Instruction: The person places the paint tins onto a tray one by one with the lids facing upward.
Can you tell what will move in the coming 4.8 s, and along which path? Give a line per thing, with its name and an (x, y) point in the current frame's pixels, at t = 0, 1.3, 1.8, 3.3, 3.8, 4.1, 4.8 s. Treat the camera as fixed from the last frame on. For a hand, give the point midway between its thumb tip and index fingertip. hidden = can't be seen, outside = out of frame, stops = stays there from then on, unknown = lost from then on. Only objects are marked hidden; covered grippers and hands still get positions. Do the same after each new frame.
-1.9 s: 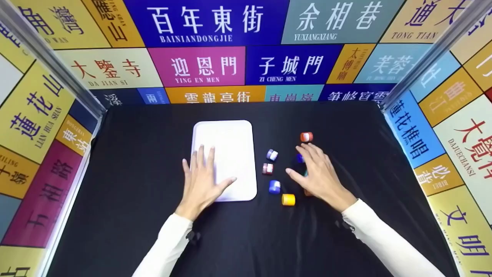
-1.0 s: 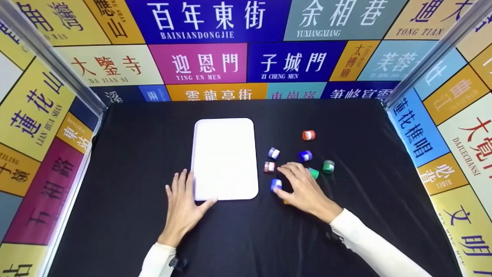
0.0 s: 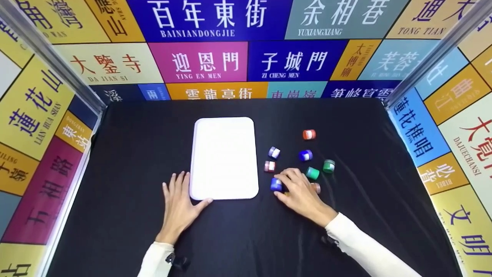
light blue paint tin: (276, 185) (264, 177) (251, 179) (232, 182) (225, 184) (220, 183) (214, 182)
right hand: (279, 181) (266, 173) (255, 176) (235, 179) (228, 181) (224, 180) (218, 180)

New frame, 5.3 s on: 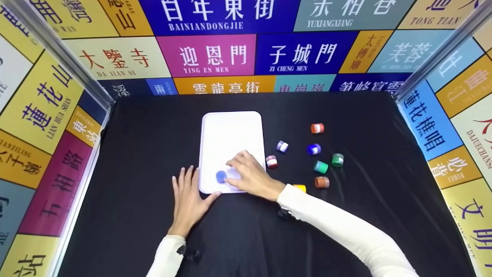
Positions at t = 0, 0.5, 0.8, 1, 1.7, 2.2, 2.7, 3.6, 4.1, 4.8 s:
right hand: (231, 169) (247, 162) (256, 159) (261, 157) (284, 152) (297, 151) (308, 149) (319, 145) stops

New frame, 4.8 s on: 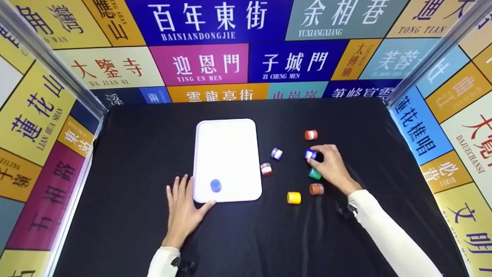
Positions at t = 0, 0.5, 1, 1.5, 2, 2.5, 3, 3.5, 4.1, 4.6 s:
dark blue paint tin: (311, 155) (309, 155) (305, 156) (295, 159) (285, 160) (269, 167) (252, 179) (242, 184) (236, 187) (235, 186)
right hand: (314, 151) (314, 152) (308, 153) (298, 154) (287, 157) (270, 163) (254, 175) (244, 181) (238, 183) (237, 183)

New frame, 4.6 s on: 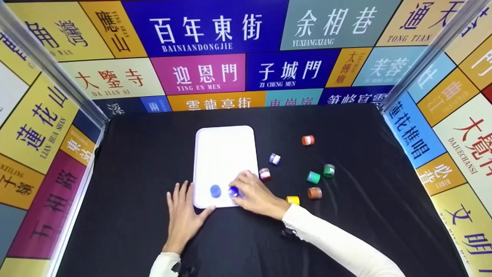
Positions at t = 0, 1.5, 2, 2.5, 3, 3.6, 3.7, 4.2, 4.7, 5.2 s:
right hand: (236, 189) (256, 176) (264, 171) (273, 162) (278, 157) stops

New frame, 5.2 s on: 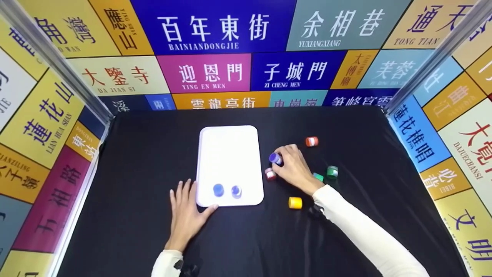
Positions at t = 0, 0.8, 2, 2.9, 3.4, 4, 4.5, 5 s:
purple paint tin: (275, 158) (261, 162) (235, 170) (224, 173) stops
right hand: (280, 156) (265, 160) (239, 170) (228, 172) (225, 172) (234, 169) (244, 169) (256, 169)

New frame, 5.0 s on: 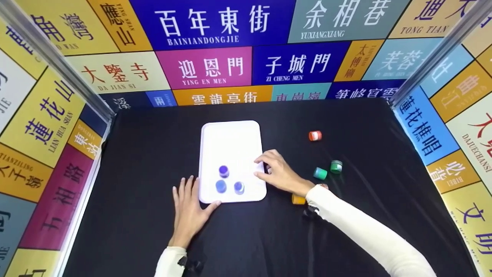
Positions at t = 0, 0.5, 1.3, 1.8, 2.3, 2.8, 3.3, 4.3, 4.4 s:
dark red paint tin: (270, 169) (270, 169) (273, 168) (273, 171) (272, 173) (272, 173) (271, 173) (252, 166) (251, 166)
right hand: (259, 165) (267, 168) (275, 163) (277, 166) (279, 172) (276, 172) (274, 171) (255, 165) (254, 165)

